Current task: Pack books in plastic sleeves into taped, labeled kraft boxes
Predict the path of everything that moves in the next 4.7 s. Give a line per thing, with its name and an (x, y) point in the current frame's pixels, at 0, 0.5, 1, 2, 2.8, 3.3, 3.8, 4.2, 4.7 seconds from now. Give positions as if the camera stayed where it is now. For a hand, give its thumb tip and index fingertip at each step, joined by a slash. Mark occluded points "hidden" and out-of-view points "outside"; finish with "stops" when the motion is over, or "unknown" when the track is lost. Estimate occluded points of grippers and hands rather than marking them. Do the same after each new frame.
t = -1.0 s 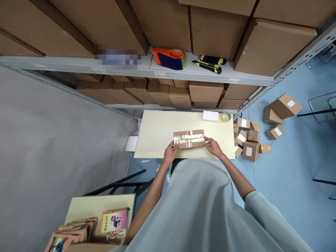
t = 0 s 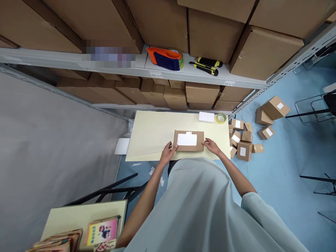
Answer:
small taped kraft box with label: (189, 141) (191, 139) (191, 141) (202, 155) (251, 151) (273, 134) (273, 134) hidden hidden
left hand: (177, 145)/(173, 142) (179, 143)/(176, 140) (179, 142)/(176, 141) (189, 155)/(189, 151) (244, 144)/(243, 137) (261, 134)/(261, 129) (218, 154)/(216, 150) (189, 179)/(189, 172) outside
right hand: (202, 143)/(203, 140) (205, 139)/(206, 142) (204, 143)/(205, 142) (214, 157)/(220, 149) (255, 162)/(253, 163) (264, 150)/(258, 149) (242, 146)/(237, 147) (214, 160)/(212, 158) (128, 220)/(138, 204)

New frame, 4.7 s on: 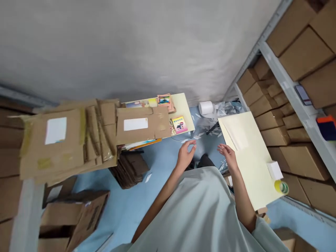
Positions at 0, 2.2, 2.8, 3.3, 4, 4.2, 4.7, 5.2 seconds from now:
cream book with red and blue cover art: hidden (102, 131) (121, 133) (127, 134) (159, 124) (184, 127) (235, 132) (253, 139)
left hand: (195, 146)/(196, 142) (38, 157)/(37, 160) (130, 141)/(129, 136) (135, 145)/(135, 138) (152, 134)/(154, 137) (176, 134)/(177, 135) (227, 134)/(224, 133) (243, 137)/(241, 135)
right hand: (222, 146)/(219, 145) (104, 109)/(111, 113) (142, 128)/(145, 130) (139, 130)/(143, 132) (170, 132)/(176, 137) (191, 140)/(195, 145) (237, 146)/(235, 146) (248, 148)/(246, 154)

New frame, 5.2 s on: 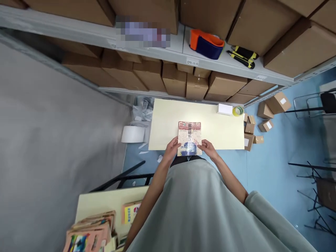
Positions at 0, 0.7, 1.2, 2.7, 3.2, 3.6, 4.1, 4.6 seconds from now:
cream book with red and blue cover art: (190, 139) (188, 123) (199, 112) (218, 118) (219, 123) (219, 126) (216, 126) (197, 126)
left hand: (183, 143)/(181, 135) (182, 130)/(180, 122) (195, 127)/(197, 122) (210, 128)/(210, 127) (203, 125)/(198, 122) (207, 129)/(201, 125) (205, 129)/(199, 127) (187, 129)/(183, 127)
right hand: (196, 146)/(202, 145) (197, 129)/(199, 130) (195, 117)/(198, 120) unknown

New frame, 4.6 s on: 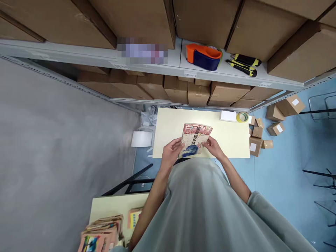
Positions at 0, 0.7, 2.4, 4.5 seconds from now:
cream book with red and blue cover art: (195, 141) (179, 140) (194, 151) (166, 121)
left hand: (185, 144)/(183, 139) (170, 142)/(170, 138) unknown
right hand: (200, 143)/(200, 138) (189, 142)/(192, 141) (195, 154)/(193, 151) unknown

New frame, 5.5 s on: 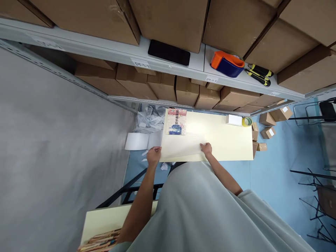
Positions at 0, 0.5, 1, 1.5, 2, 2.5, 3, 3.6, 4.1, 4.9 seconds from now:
translucent white plastic sleeve sheet: (181, 146) (185, 147) (213, 141) (219, 142) (207, 141) (196, 142) (188, 143) (179, 145) (184, 147) (183, 142)
left hand: (160, 147)/(160, 149) (160, 153)/(160, 154) (188, 146)/(186, 146) (202, 145)/(202, 146) (194, 142)/(195, 143) (173, 141)/(174, 141) unknown
right hand: (201, 144)/(203, 144) (206, 144)/(206, 146) (237, 136)/(235, 139) (243, 137)/(241, 140) (227, 127)/(226, 123) (173, 68)/(172, 52) (168, 73)/(168, 62) (169, 135)/(171, 132) (167, 140)/(166, 138) (188, 129)/(187, 127)

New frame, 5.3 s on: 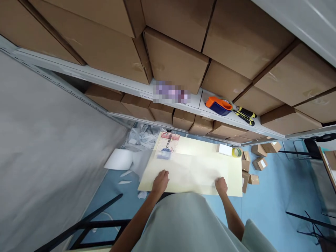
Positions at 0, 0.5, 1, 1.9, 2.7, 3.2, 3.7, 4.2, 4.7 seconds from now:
cream book with red and blue cover art: (167, 146) (167, 146) (167, 146) (167, 146) (167, 146) (167, 145) (170, 144) (192, 147) (218, 174)
translucent white plastic sleeve sheet: (186, 173) (196, 172) (197, 171) (199, 172) (188, 174) (193, 172) stops
left hand: (167, 179)/(169, 176) (169, 180)/(172, 177) (172, 180)/(172, 180) (173, 179)/(175, 181) (167, 163)/(167, 160) (165, 150)/(159, 146) (163, 146)/(163, 144) (184, 150)/(182, 148) (213, 174)/(210, 174)
right hand: (218, 179)/(218, 180) (222, 177)/(224, 177) (226, 177)/(227, 177) (229, 179)/(229, 180) (206, 166)/(205, 164) (172, 160)/(173, 156) (174, 159)/(174, 156) (196, 152)/(199, 146) (225, 174)/(223, 175)

